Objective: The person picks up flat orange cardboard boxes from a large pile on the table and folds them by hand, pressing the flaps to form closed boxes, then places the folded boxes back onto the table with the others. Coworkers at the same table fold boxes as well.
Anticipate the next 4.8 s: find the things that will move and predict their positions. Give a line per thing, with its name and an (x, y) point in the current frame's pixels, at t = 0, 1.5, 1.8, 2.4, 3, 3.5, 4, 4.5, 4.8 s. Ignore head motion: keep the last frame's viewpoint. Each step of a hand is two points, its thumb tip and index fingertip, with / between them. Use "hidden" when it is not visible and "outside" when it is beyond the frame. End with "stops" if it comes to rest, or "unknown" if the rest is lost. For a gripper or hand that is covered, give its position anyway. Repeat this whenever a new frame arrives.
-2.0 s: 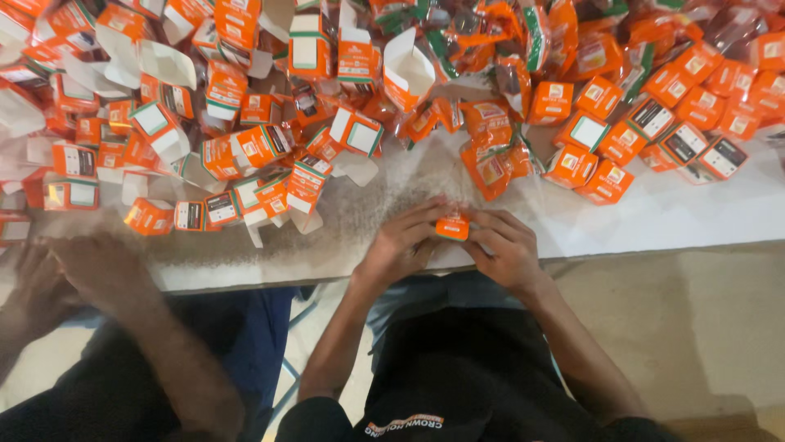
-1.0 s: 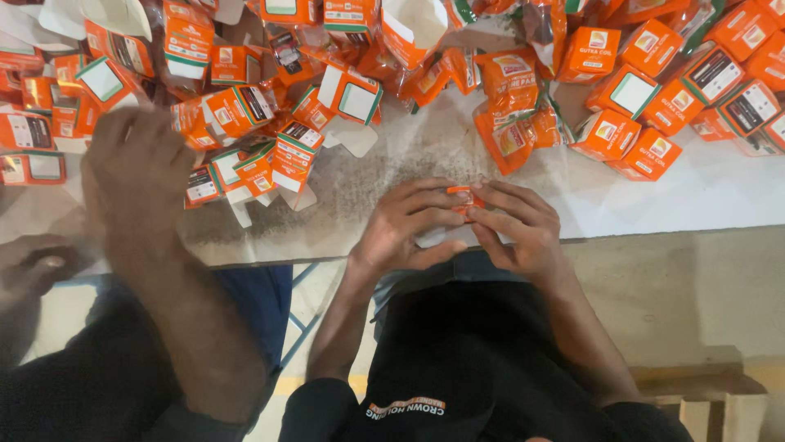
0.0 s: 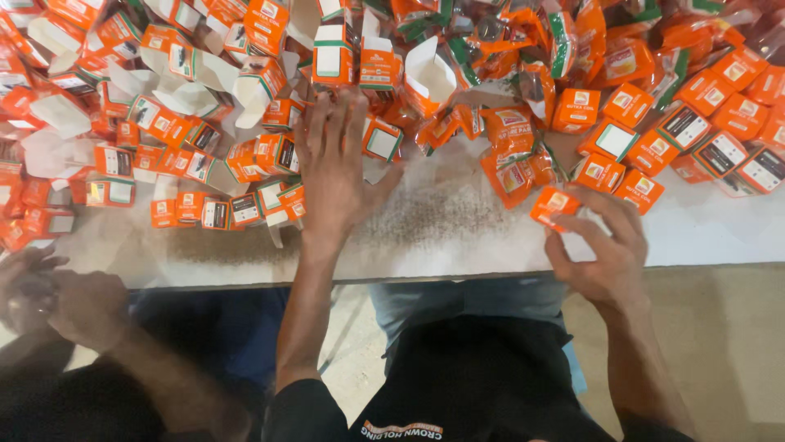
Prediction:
orange cardboard box: (554, 206) (704, 48) stops
orange cardboard box: (380, 139) (469, 179) (489, 176) (485, 166) (484, 166) (485, 159) (485, 149) (486, 151) (484, 167)
orange and clear plastic packet: (509, 129) (535, 205) (504, 171) (483, 172) (486, 169) (486, 162) hidden hidden hidden
left hand: (394, 165)/(365, 110) (488, 207)/(488, 155) (504, 204)/(511, 127) (504, 198)/(504, 122) (494, 195)/(497, 130) (483, 175)/(470, 142) (473, 178)/(480, 142) (468, 177)/(481, 152) (477, 183)/(476, 162)
right hand: (558, 232)/(561, 221) (525, 232)/(539, 194) (503, 197)/(513, 172) (488, 205)/(499, 161) (467, 226)/(483, 173) (486, 193)/(504, 148) (491, 185)/(491, 149) (491, 185)/(490, 153) (502, 183)/(510, 180)

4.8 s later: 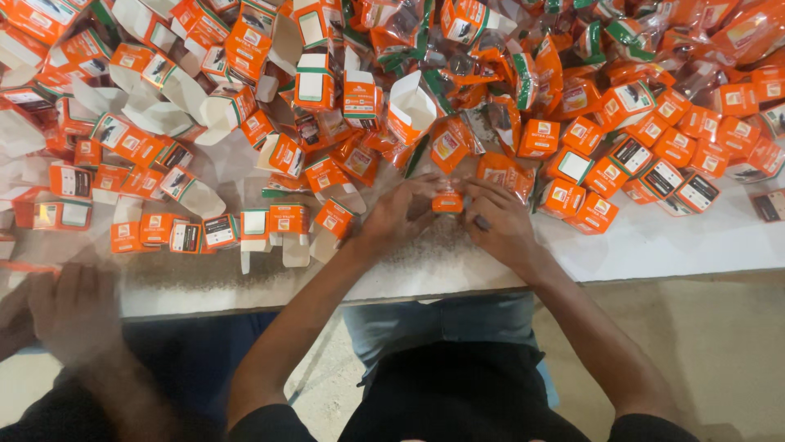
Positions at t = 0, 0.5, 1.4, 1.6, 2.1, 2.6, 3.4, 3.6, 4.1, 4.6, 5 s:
orange cardboard box: (446, 200) (448, 204) (527, 258) (595, 240) (608, 205) stops
orange cardboard box: (410, 112) (410, 112) (410, 112) (420, 106) (441, 174) (467, 196) (476, 204) (478, 207) (478, 206) (481, 199) (478, 192)
orange and clear plastic packet: (504, 176) (504, 176) (504, 176) (504, 176) (492, 182) (462, 262) (484, 207) (481, 215) (479, 215) (482, 207) (474, 201)
left hand: (440, 215)/(439, 195) (443, 217)/(443, 199) (422, 162)/(402, 118) (423, 133)/(419, 102) (438, 203)/(431, 175) (463, 230)/(473, 179) (480, 238)/(483, 164) (469, 244)/(483, 170) (474, 232)/(488, 169) (477, 228)/(462, 163) (461, 218)/(468, 187)
right hand: (464, 215)/(471, 213) (456, 212)/(454, 199) (528, 280)/(537, 264) (603, 260)/(613, 250) (516, 209)/(516, 183) (478, 275)/(460, 244) (472, 228)/(493, 182) (502, 236)/(485, 198) (484, 226)/(488, 203) (481, 227)/(485, 203) (481, 224)/(495, 198)

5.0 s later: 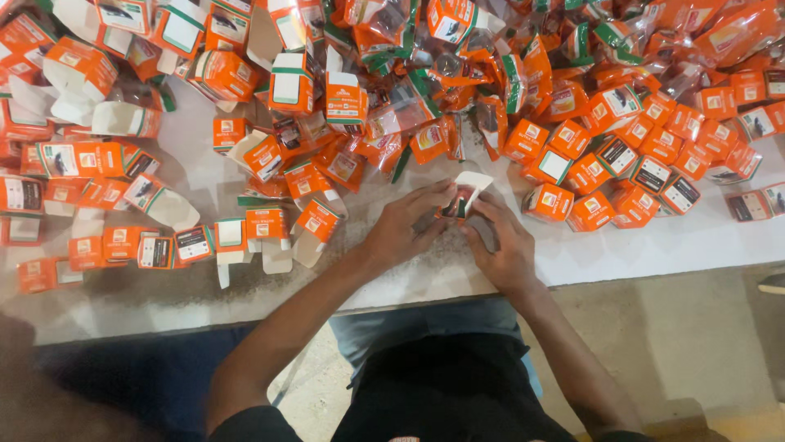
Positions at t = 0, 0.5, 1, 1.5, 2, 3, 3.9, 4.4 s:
orange cardboard box: (461, 199) (458, 201) (450, 216) (453, 220) (458, 217) (461, 217) (483, 230) (634, 137)
orange and clear plastic packet: (432, 140) (432, 140) (432, 140) (432, 140) (432, 140) (432, 140) (432, 140) (468, 221)
left hand: (444, 224)/(450, 194) (448, 234)/(457, 196) (443, 232)/(446, 207) (455, 234)/(452, 217) (445, 243)/(452, 232) (446, 239)/(440, 235) (410, 203)/(425, 189) (456, 230)/(461, 201)
right hand: (464, 230)/(478, 204) (458, 233)/(461, 203) (463, 232)/(471, 224) (462, 230)/(460, 216) (472, 245)/(461, 220) (547, 312)/(558, 294) (480, 251)/(488, 228) (470, 229)/(467, 193)

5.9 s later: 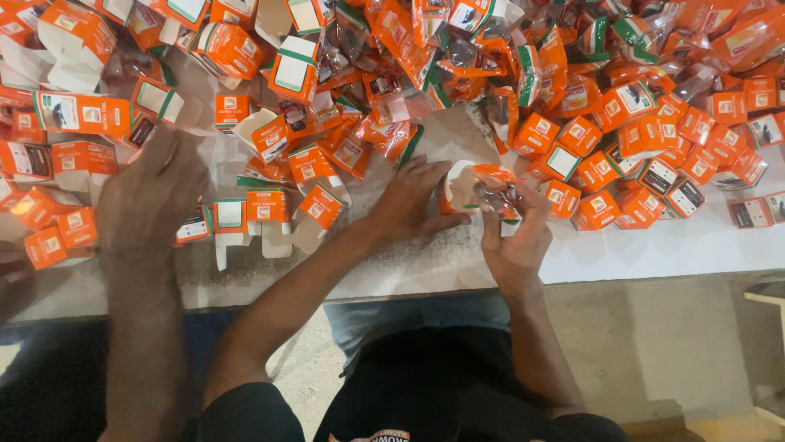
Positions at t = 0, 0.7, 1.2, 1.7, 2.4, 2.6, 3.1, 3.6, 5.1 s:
orange and clear plastic packet: (497, 193) (482, 200) (463, 192) (459, 199) (453, 195) (456, 197) (450, 192) hidden hidden
left hand: (463, 225)/(450, 165) (466, 224)/(458, 169) (461, 222)/(458, 176) (456, 223)/(452, 185) (462, 220)/(456, 172) (460, 222)/(454, 171) (451, 219)/(437, 161) (440, 209)/(453, 186) (438, 226)/(444, 207)
right hand: (486, 205)/(519, 188) (473, 211)/(504, 199) (461, 210)/(486, 196) (469, 206)/(473, 187) (455, 198)/(466, 186) (458, 210)/(462, 186) (445, 230)/(461, 185) (462, 221)/(463, 187) (460, 217)/(458, 201)

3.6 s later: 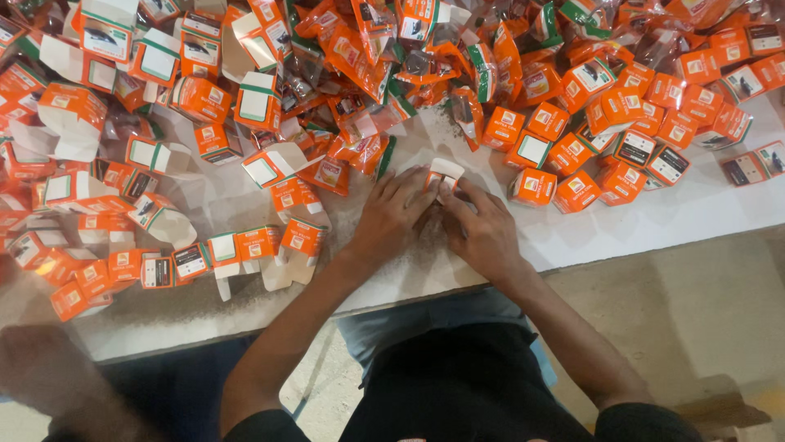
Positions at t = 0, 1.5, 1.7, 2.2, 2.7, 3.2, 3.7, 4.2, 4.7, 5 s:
orange cardboard box: (442, 182) (432, 196) (437, 195) (590, 136) stops
orange cardboard box: (270, 166) (270, 166) (270, 166) (256, 169) (385, 205) (419, 212) (428, 214) (429, 204) (433, 200) (437, 201)
orange and clear plastic packet: hidden hidden hidden hidden (444, 192) (426, 210) (429, 220) (428, 210) (431, 205) hidden
left hand: (426, 211)/(434, 187) (425, 228)/(427, 209) (427, 225)/(431, 207) (287, 157)/(266, 131) (411, 222)/(400, 190) (438, 229)/(425, 166) (445, 237)/(439, 179) (432, 226)/(415, 179) (427, 217)/(419, 187) (430, 231)/(430, 199)
right hand: (450, 219)/(444, 187) (445, 217)/(440, 201) (446, 226)/(439, 207) (483, 163)/(496, 135) (443, 201)/(446, 172) (432, 224)/(439, 201) (440, 235)/(437, 203) (431, 205)/(435, 198) (437, 233)/(439, 196) (451, 230)/(445, 200)

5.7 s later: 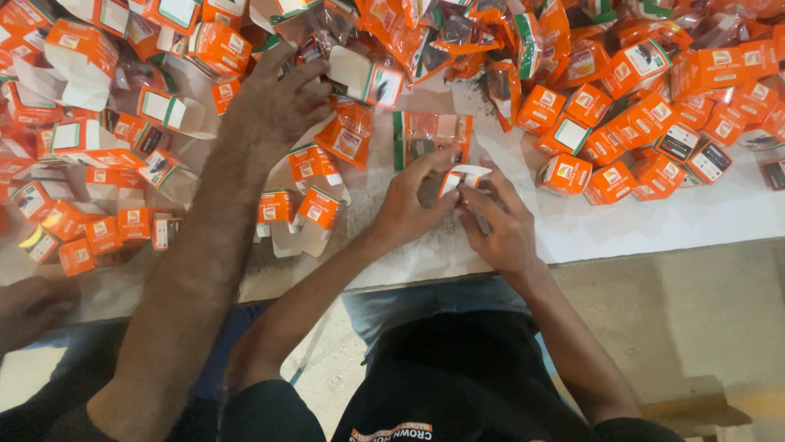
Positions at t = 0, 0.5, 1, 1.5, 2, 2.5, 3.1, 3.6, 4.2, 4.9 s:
orange cardboard box: (460, 182) (455, 191) (457, 196) (456, 192) (454, 192) (542, 101) stops
orange cardboard box: (372, 81) (372, 81) (372, 81) (372, 81) (372, 81) (372, 81) (356, 68) (440, 161) (459, 201) (450, 194)
orange and clear plastic packet: (432, 138) (432, 138) (432, 138) (432, 138) (432, 138) (436, 148) (455, 219) (473, 214) (459, 197) (448, 201)
left hand: (457, 197)/(455, 160) (441, 209)/(446, 181) (444, 222)/(448, 200) (447, 221)/(450, 206) (440, 220)/(447, 205) (437, 161)/(428, 136) (390, 71)/(350, 55) (442, 179)/(449, 150) (461, 220)/(444, 156) (464, 219)/(438, 154)
right hand: (462, 211)/(464, 188) (470, 212)/(472, 196) (465, 223)/(458, 201) (465, 212)/(463, 201) (457, 220)/(457, 206) (513, 147)/(543, 111) (457, 201)/(449, 205) (466, 212)/(463, 193) (447, 216)/(459, 189) (462, 199)/(463, 185)

